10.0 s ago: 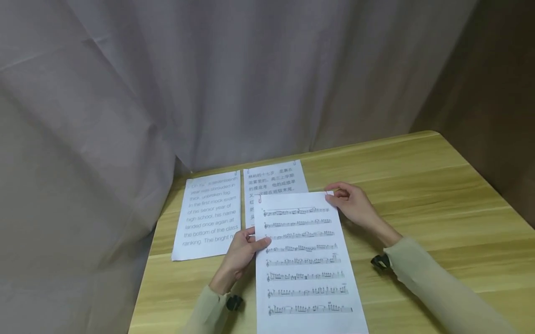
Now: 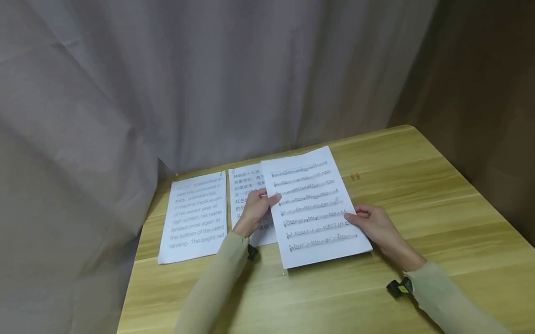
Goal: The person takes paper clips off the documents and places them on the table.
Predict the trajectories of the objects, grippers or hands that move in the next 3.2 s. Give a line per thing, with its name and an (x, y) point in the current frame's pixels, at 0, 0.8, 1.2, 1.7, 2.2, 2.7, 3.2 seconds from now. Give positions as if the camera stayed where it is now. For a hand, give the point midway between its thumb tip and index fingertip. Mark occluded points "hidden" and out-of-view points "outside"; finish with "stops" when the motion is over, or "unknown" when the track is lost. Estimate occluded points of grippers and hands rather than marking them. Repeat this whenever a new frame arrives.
sheet music document: (313, 206) (333, 186) stops
Chinese text document: (251, 196) (251, 196) (251, 196) (251, 196) (265, 200) (263, 199) (258, 196)
left hand: (289, 193) (246, 198) (251, 203) (251, 201) (251, 200) (246, 200) (242, 201)
right hand: (352, 213) (372, 188) stops

